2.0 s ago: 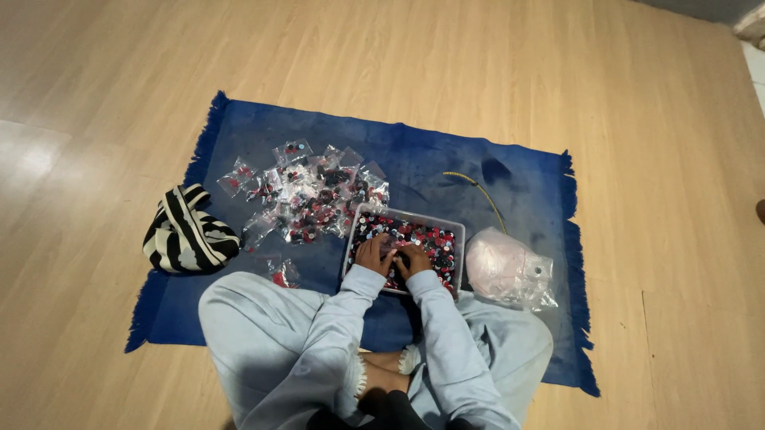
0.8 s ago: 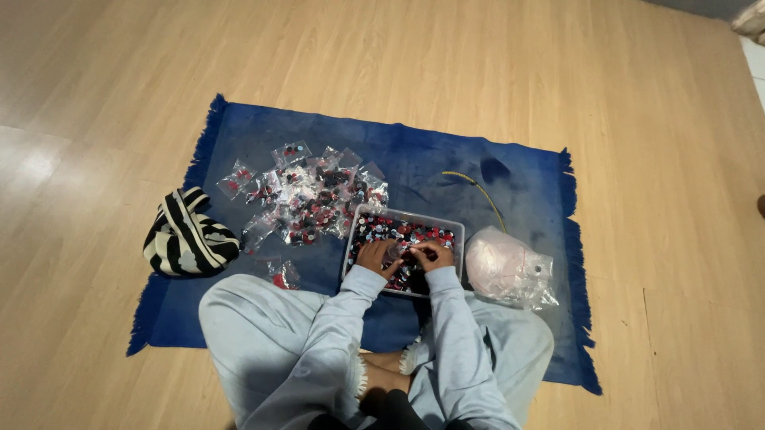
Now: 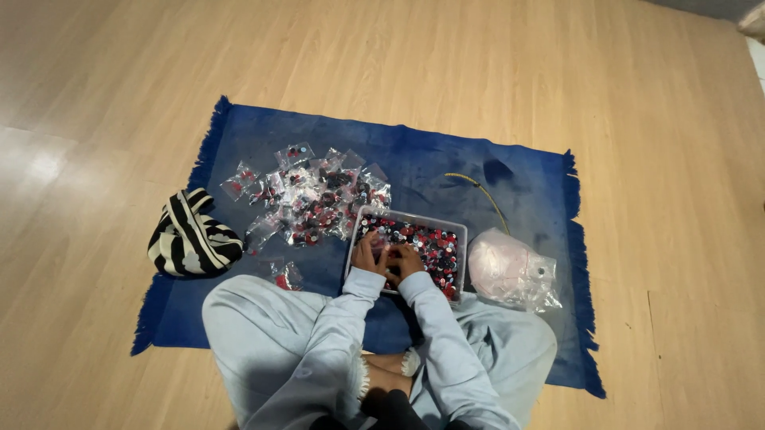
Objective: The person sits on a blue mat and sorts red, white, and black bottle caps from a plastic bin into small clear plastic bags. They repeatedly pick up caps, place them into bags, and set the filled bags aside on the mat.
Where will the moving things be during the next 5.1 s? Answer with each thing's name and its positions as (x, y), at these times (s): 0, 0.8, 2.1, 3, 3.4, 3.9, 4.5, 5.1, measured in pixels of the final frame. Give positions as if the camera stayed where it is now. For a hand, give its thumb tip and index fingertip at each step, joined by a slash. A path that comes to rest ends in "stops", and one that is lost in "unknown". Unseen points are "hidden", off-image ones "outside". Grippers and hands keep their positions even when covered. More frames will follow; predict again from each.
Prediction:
small clear plastic bag: (379, 246) (387, 249) (392, 252) (392, 254) (390, 253) (390, 252) (392, 253) (380, 246)
left hand: (387, 243)/(375, 230) (400, 251)/(384, 233) (405, 256)/(393, 238) (401, 261)/(396, 240) (399, 255)/(391, 237) (402, 253)/(391, 237) (402, 258)/(394, 239) (387, 242)/(374, 229)
right hand: (382, 272)/(384, 263) (421, 246)/(419, 234) (400, 260)/(402, 253) (401, 247)/(404, 249) (416, 246)/(421, 235) (392, 264)/(397, 262) (424, 240)/(417, 238) (399, 244)/(399, 235)

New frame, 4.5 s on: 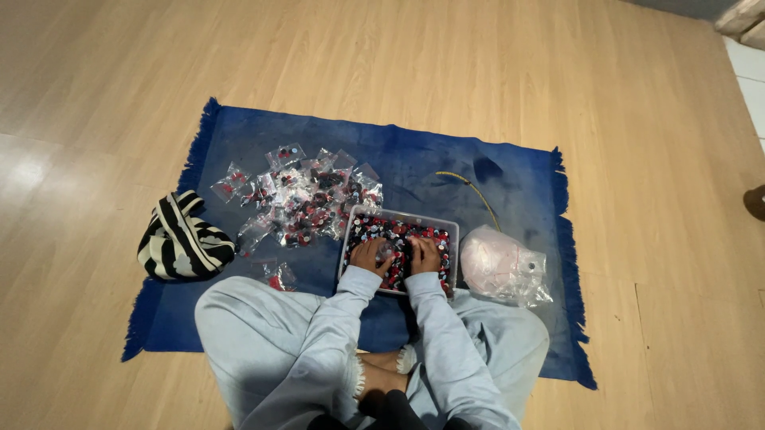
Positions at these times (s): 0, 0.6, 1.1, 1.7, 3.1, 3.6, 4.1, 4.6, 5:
small clear plastic bag: (384, 252) (371, 245) (366, 244) (384, 249) (379, 255) (378, 247) (388, 253) stops
left hand: (394, 257)/(385, 238) (378, 242)/(365, 229) (378, 241)/(361, 228) (398, 251)/(383, 233) (387, 248)/(375, 235) (387, 247)/(377, 229) (399, 263)/(388, 237) (391, 264)/(390, 235) (399, 255)/(385, 232)
right hand: (415, 238)/(408, 237) (390, 243)/(390, 235) (370, 272)/(366, 259) (404, 253)/(409, 252) (399, 253)/(404, 246) (395, 252)/(400, 253) (398, 245)/(397, 240) (389, 254)/(391, 252) (414, 263)/(433, 261)

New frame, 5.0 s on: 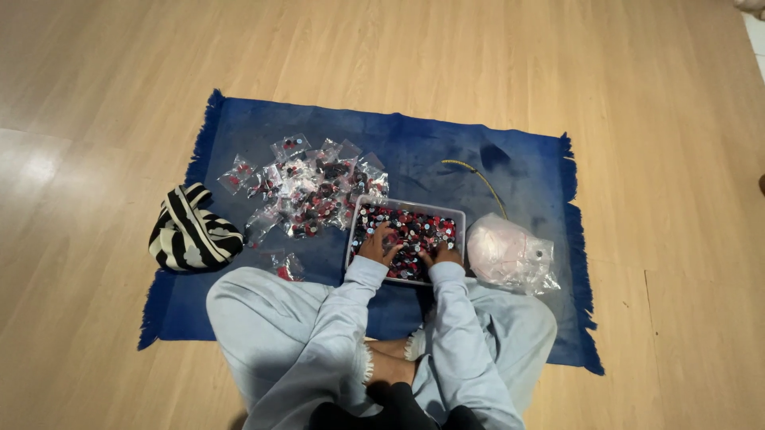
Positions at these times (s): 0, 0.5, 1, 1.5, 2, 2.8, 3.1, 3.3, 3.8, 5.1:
left hand: (403, 244)/(388, 220) (403, 243)/(387, 220) (404, 248)/(391, 228) (396, 239)/(385, 225) (398, 243)/(384, 225) (402, 246)/(388, 227) (399, 249)/(391, 229) (397, 248)/(390, 229) (394, 239)/(373, 222) (400, 248)/(387, 221)
right hand: (419, 251)/(438, 249) (408, 240)/(412, 241) (417, 235)/(420, 235) (403, 241)/(411, 228) (399, 252)/(403, 248) (416, 239)/(421, 239) (397, 235)/(404, 232) (394, 236)/(404, 225) (379, 269)/(381, 255) (411, 240)/(420, 228)

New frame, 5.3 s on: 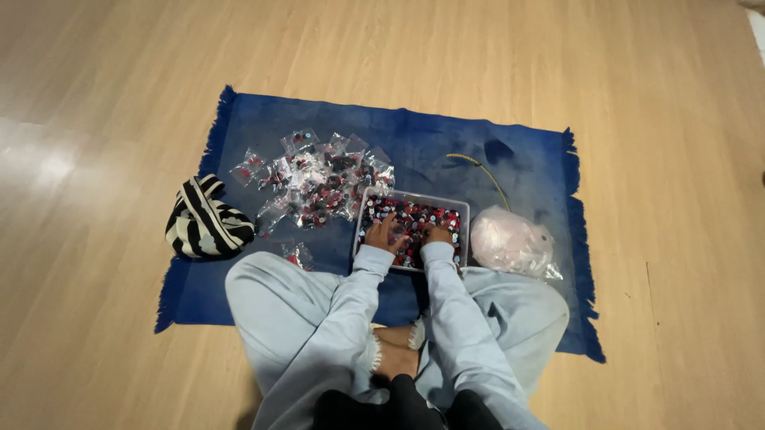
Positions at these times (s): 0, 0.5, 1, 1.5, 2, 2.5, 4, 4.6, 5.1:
small clear plastic bag: (397, 234) (394, 234) (395, 234) (394, 236) (394, 238) (375, 228) (390, 236) (389, 235) (398, 239)
left hand: (409, 236)/(395, 211) (406, 238)/(393, 215) (408, 240)/(393, 215) (411, 243)/(394, 219) (408, 240)/(394, 227) (384, 221)/(366, 215) (401, 236)/(393, 221) (399, 235)/(385, 216) (407, 243)/(402, 225)
right hand: (425, 235)/(423, 233) (419, 224)/(421, 219) (416, 227)/(415, 222) (423, 228)/(426, 224) (422, 228)/(421, 226) (386, 249)/(386, 239) (428, 235)/(446, 226) (412, 232)/(412, 228) (414, 228)/(421, 226)

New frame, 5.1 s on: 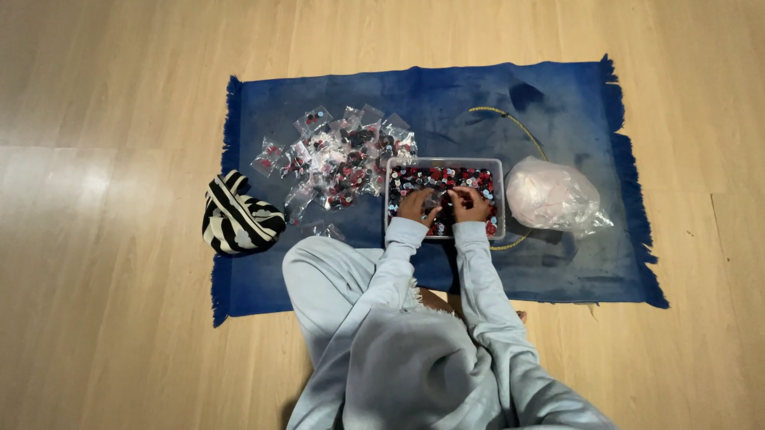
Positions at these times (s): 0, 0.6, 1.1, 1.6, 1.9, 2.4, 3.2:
small clear plastic bag: (432, 203) (428, 197) (425, 199) (427, 201) (425, 203) (426, 202) (410, 199)
left hand: (441, 206)/(433, 187) (440, 201)/(426, 183) (435, 202)/(422, 186) (436, 202)/(424, 188) (438, 202)/(424, 188) (433, 201)/(426, 188) (417, 195)/(406, 182)
right hand: (447, 189)/(454, 186) (437, 176)/(438, 165) (434, 199)/(437, 192) (433, 202)/(435, 197) (450, 193)/(455, 190) (430, 200)/(430, 196) (443, 201)/(441, 196)

